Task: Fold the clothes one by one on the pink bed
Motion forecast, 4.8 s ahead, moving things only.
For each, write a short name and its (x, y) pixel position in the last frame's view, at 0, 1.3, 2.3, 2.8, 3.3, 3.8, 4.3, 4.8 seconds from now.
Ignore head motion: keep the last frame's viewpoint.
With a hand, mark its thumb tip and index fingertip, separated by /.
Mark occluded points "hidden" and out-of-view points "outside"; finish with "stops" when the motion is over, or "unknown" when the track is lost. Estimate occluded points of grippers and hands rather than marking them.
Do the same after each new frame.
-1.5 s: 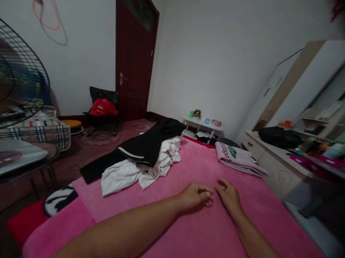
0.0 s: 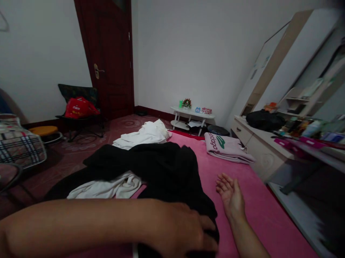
black long-sleeved shirt: (167, 179) (195, 205) (179, 205) (176, 200) (187, 212) (183, 197) (214, 176) (192, 183)
left hand: outside (166, 170)/(173, 154) (152, 222)/(162, 216) (148, 223)/(160, 217) (168, 200)/(170, 173) (155, 165)/(153, 158) (163, 127)/(164, 117) (169, 211)/(185, 202)
right hand: (236, 177)/(222, 174) (259, 198)/(261, 194) (160, 161)/(156, 145) (194, 150)/(195, 152) (274, 221)/(270, 188) (260, 187)/(252, 182) (272, 151)/(266, 151) (225, 228)/(213, 213)

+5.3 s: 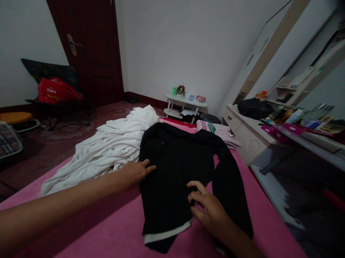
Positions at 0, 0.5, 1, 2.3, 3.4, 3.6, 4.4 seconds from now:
black long-sleeved shirt: (178, 168) (178, 169) (184, 168) (174, 169) (182, 188) (186, 184) (186, 184)
left hand: (142, 175)/(157, 166) (149, 166)/(150, 171) (133, 125)/(141, 126) (126, 184)/(138, 184) outside/(115, 256) (170, 206)/(177, 197) (183, 160)/(182, 150)
right hand: (196, 209)/(190, 207) (196, 210)/(191, 207) (197, 207)/(190, 203) (205, 175)/(203, 169) unknown

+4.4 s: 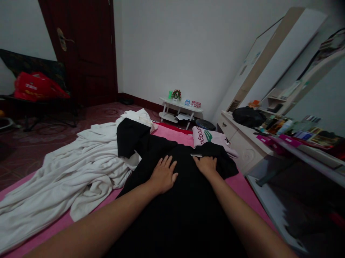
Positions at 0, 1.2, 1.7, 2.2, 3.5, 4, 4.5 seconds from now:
black long-sleeved shirt: (181, 197) (181, 197) (162, 198) (163, 204) (192, 196) (186, 191) (174, 191)
left hand: (178, 173)/(177, 162) (157, 206)/(159, 204) (122, 142)/(126, 139) (166, 101)/(165, 105) outside (158, 212)/(167, 191) (145, 173)/(152, 165)
right hand: (190, 157)/(193, 153) (186, 169)/(189, 160) (187, 169)/(190, 161) (205, 161)/(201, 157) (207, 160)/(206, 160) (166, 152)/(171, 143) (171, 134)/(175, 123)

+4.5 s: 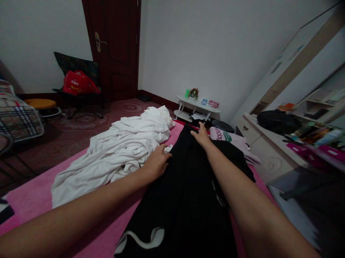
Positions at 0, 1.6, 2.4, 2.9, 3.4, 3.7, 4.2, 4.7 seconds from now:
black long-sleeved shirt: (189, 186) (188, 192) (198, 190) (198, 190) (197, 183) (198, 182) (192, 192) (192, 192)
left hand: (168, 164)/(174, 158) (113, 252)/(149, 241) outside (188, 164)/(189, 155) (189, 165)/(189, 155) (189, 166)/(187, 155) (180, 160)/(184, 151) (164, 173)/(165, 176)
right hand: (192, 132)/(196, 122) outside/(176, 257) (241, 211)/(234, 202) (212, 158)/(209, 155) (198, 144)/(199, 144) (185, 138)/(183, 136) (181, 148)/(182, 142) (182, 150)/(184, 144)

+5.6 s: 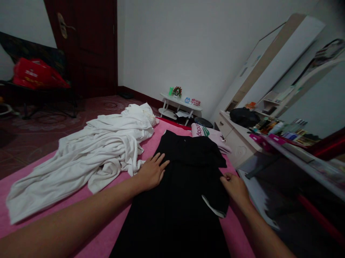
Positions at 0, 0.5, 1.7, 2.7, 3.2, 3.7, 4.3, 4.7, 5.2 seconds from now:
black long-sleeved shirt: (181, 186) (176, 183) (172, 197) (182, 182) (182, 182) (180, 186) (178, 191) (175, 194) (168, 189)
left hand: (164, 170)/(170, 161) (156, 152)/(160, 149) (160, 163)/(164, 157) (178, 153)/(176, 144) (173, 154)/(171, 145) (172, 158)/(174, 152) (175, 163)/(182, 151) (165, 153)/(173, 147) (165, 126)/(176, 126)
right hand: (223, 178)/(223, 182) (191, 193)/(185, 189) (186, 190)/(175, 187) (154, 218)/(149, 192) (201, 155)/(198, 151) unknown

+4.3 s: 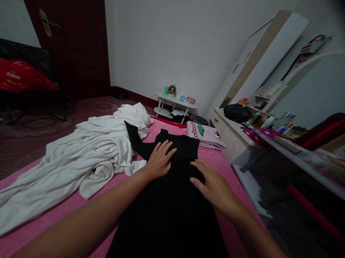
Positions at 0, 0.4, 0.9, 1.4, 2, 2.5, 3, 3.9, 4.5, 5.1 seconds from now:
black long-sleeved shirt: (172, 190) (170, 192) (163, 188) (164, 183) (164, 183) (164, 183) (160, 211) (162, 179) (164, 176) (157, 181)
left hand: (170, 162)/(177, 150) (159, 152)/(167, 146) (158, 125)/(169, 125) (138, 135)/(147, 136) (139, 138)/(149, 128) (151, 187)/(161, 183) (157, 188)/(162, 187) (162, 141)/(170, 135) (155, 200)/(167, 197) (132, 135)/(129, 133)
right hand: (194, 178)/(191, 164) (209, 235)/(207, 207) (180, 238)/(175, 196) (182, 153)/(181, 144) (167, 150)/(173, 144) (165, 224)/(160, 213) outside (184, 135)/(183, 130) (173, 171)/(167, 165) (163, 167)/(163, 156)

